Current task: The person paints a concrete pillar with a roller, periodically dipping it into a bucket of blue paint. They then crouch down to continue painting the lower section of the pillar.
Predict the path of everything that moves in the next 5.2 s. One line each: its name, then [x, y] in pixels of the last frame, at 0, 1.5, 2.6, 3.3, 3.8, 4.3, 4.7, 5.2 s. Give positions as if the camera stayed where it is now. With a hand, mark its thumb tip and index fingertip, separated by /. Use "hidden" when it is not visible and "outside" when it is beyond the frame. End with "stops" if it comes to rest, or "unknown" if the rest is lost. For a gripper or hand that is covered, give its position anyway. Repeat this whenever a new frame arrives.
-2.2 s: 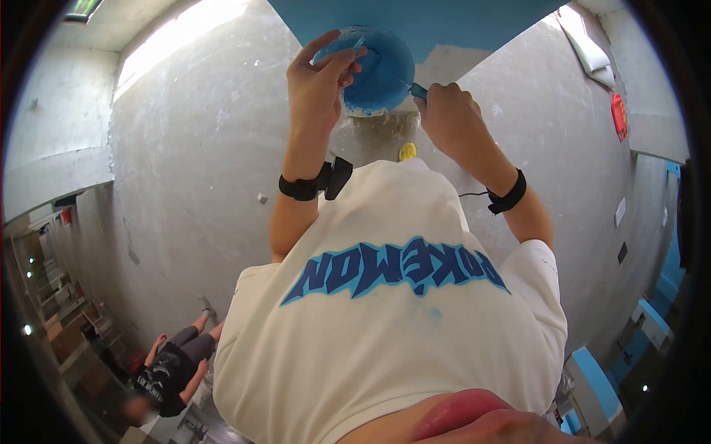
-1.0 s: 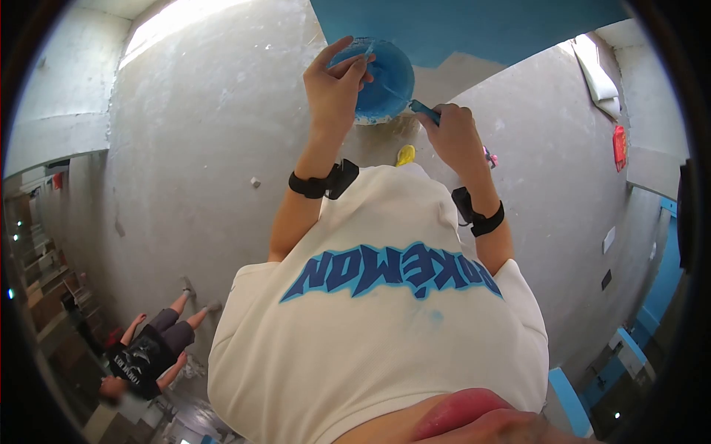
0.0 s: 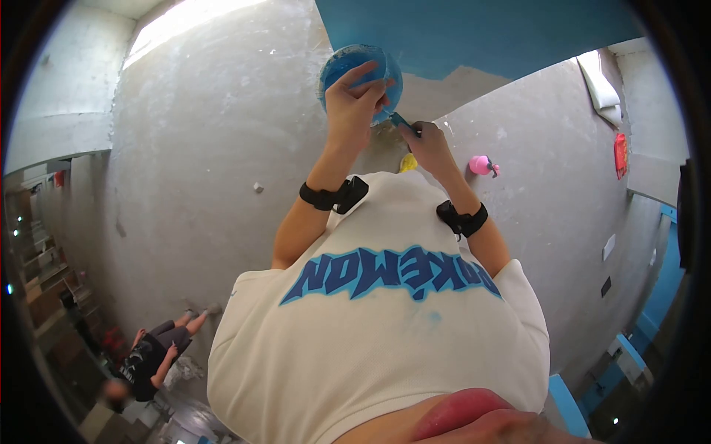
blue paint bucket: [360, 80] [385, 103] [383, 106] [383, 103] [378, 101] [378, 97] [378, 101] [383, 106]
small blue paint roller: [388, 111] [416, 123] [442, 108] [506, 112] [513, 107] [518, 100] [508, 109] [508, 104]
left hand: [386, 85]/[378, 67] [371, 75]/[367, 62] [368, 77]/[365, 68] [362, 79]/[359, 69] [354, 78]/[346, 69] [351, 78]/[344, 70] [363, 80]/[359, 72] [369, 84]/[368, 78]
right hand: [405, 127]/[414, 135] [451, 173]/[459, 175] [463, 169]/[469, 173] [488, 151]/[487, 161] [495, 146]/[495, 156] [497, 138]/[495, 149] [489, 148]/[487, 157] [489, 144]/[488, 154]

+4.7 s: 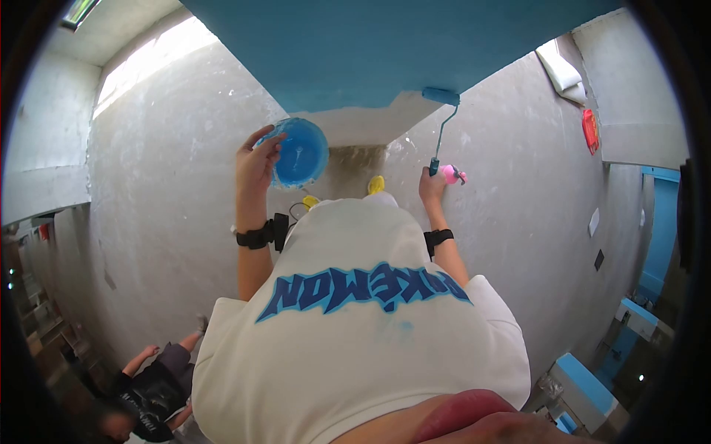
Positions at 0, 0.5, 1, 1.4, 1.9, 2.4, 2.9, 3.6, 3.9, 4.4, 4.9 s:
small blue paint roller: [444, 123] [444, 118] [444, 119] [470, 104] [422, 133] [477, 120] [472, 106] [481, 89] [447, 104] [410, 126] [433, 119]
left hand: [277, 137]/[275, 128] [284, 140]/[284, 132] [282, 140]/[282, 132] [278, 141]/[277, 132] [275, 141]/[272, 131] [276, 141]/[274, 132] [275, 141]/[272, 131] [273, 145]/[271, 135] [271, 147]/[268, 139] [269, 147]/[265, 140] [275, 145]/[272, 137]
right hand: [429, 168]/[430, 176] [429, 163]/[429, 174] [429, 167]/[430, 177] [441, 155]/[441, 166] [417, 171]/[419, 180] [457, 177]/[457, 185] [447, 150]/[449, 163] [451, 145]/[455, 160] [434, 152]/[436, 164] [410, 149]/[417, 150] [433, 160]/[445, 166]

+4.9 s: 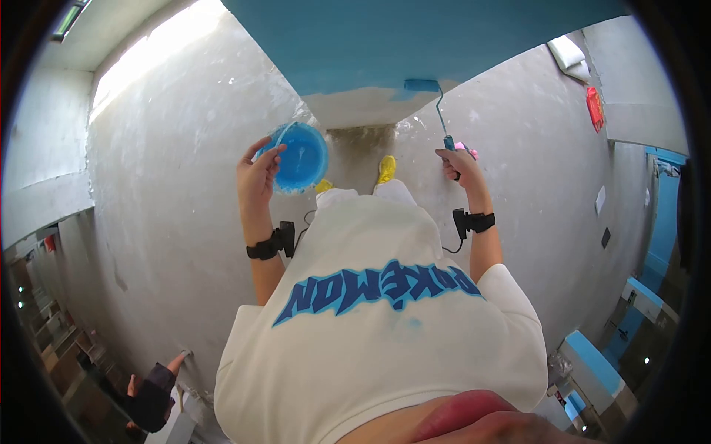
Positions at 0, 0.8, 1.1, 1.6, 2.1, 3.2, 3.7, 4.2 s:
small blue paint roller: [439, 109] [423, 118] [449, 125] [465, 114] [430, 117] [440, 120] [484, 117] [448, 117]
right hand: [440, 152]/[453, 158] [420, 141]/[429, 144] [444, 165]/[455, 172] [463, 158]/[474, 165] [432, 143]/[441, 145] [441, 143]/[448, 145] [480, 166]/[488, 179] [449, 151]/[459, 157]

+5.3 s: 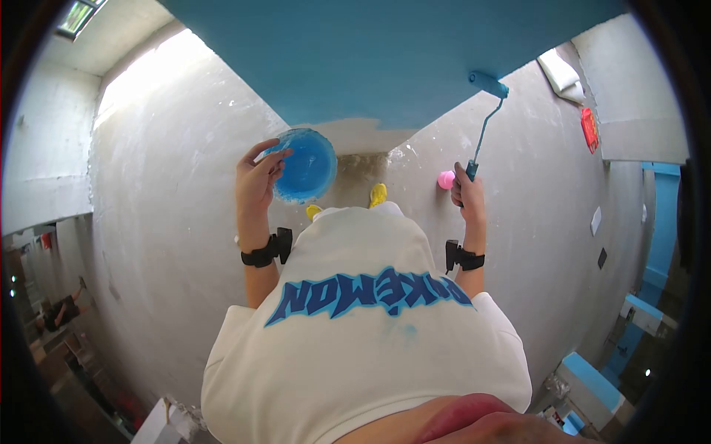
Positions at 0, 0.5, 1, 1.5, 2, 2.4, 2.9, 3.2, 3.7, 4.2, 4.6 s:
blue paint bucket: [302, 165] [291, 168] [298, 167] [301, 166] [300, 163] [298, 164] [290, 152] [292, 159] [298, 167] [293, 159] [295, 161]
small blue paint roller: [488, 118] [433, 143] [501, 115] [445, 134] [484, 122] [449, 136] [419, 129] [436, 123] [460, 126] [428, 139] [447, 135]
left hand: [281, 152]/[280, 141] [278, 152]/[278, 141] [279, 153]/[279, 142] [278, 152]/[277, 144] [276, 153]/[275, 144] [272, 150]/[271, 142] [261, 144]/[258, 135] [271, 150]/[270, 141] [279, 153]/[279, 144] [264, 149]/[261, 139] [275, 150]/[273, 140]
right hand: [458, 168]/[464, 183] [427, 184]/[432, 192] [466, 164]/[470, 178] [434, 176]/[440, 184] [473, 165]/[476, 177] [454, 167]/[458, 176] [419, 130]/[427, 130] [446, 140]/[454, 143] [468, 156]/[477, 162] [429, 151]/[436, 152] [451, 168]/[460, 174]

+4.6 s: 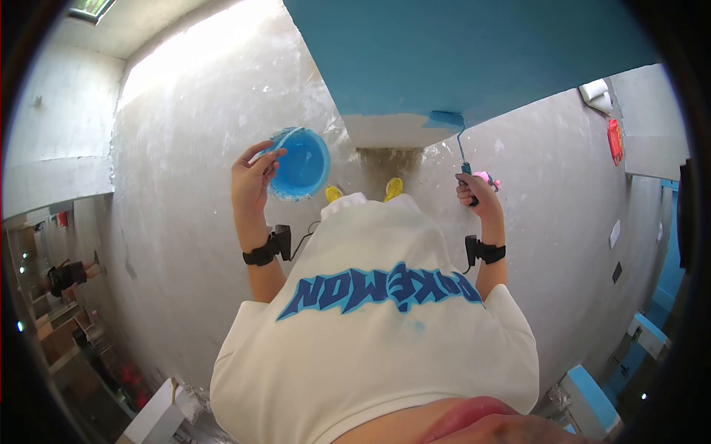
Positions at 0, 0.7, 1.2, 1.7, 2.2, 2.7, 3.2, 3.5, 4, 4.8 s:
blue paint bucket: [295, 163] [293, 167] [308, 169] [309, 173] [307, 170] [306, 170] [303, 169] [301, 168] [302, 171] [293, 168]
small blue paint roller: [459, 141] [432, 146] [459, 153] [402, 148] [436, 143] [412, 142] [407, 129] [379, 134] [400, 133] [398, 138]
left hand: [275, 153]/[275, 142] [276, 153]/[276, 144] [291, 156]/[293, 146] [296, 157]/[299, 149] [293, 157]/[296, 149] [291, 156]/[294, 147] [290, 157]/[292, 148] [289, 157]/[291, 148] [289, 157]/[291, 148] [279, 154]/[281, 144]
right hand: [460, 176]/[470, 183] [441, 175]/[450, 180] [460, 209]/[471, 217] [417, 182]/[428, 187] [448, 196]/[459, 204] [426, 179]/[434, 185] [433, 174]/[443, 185] [389, 149]/[397, 153] [425, 148]/[431, 156] [406, 140]/[414, 144]

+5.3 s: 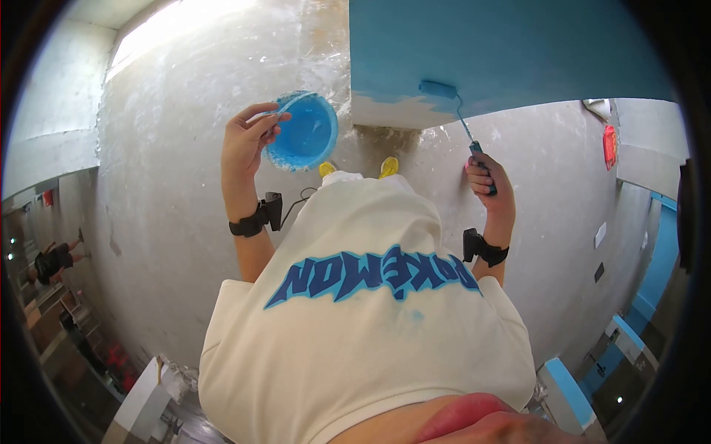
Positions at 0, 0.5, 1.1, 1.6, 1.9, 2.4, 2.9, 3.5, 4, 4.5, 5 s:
small blue paint roller: [460, 115] [418, 124] [467, 123] [433, 121] [436, 116] [466, 113] [400, 122] [413, 128] [345, 152] [324, 137] [328, 137]
right hand: [475, 150]/[478, 161] [418, 135]/[422, 140] [476, 159]/[478, 170] [431, 126]/[434, 130] [436, 127]/[442, 132] [483, 154]/[488, 166] [407, 127]/[413, 131] [439, 177]/[448, 189] [391, 199]/[408, 208] [360, 155]/[378, 150] [353, 138]/[355, 136]

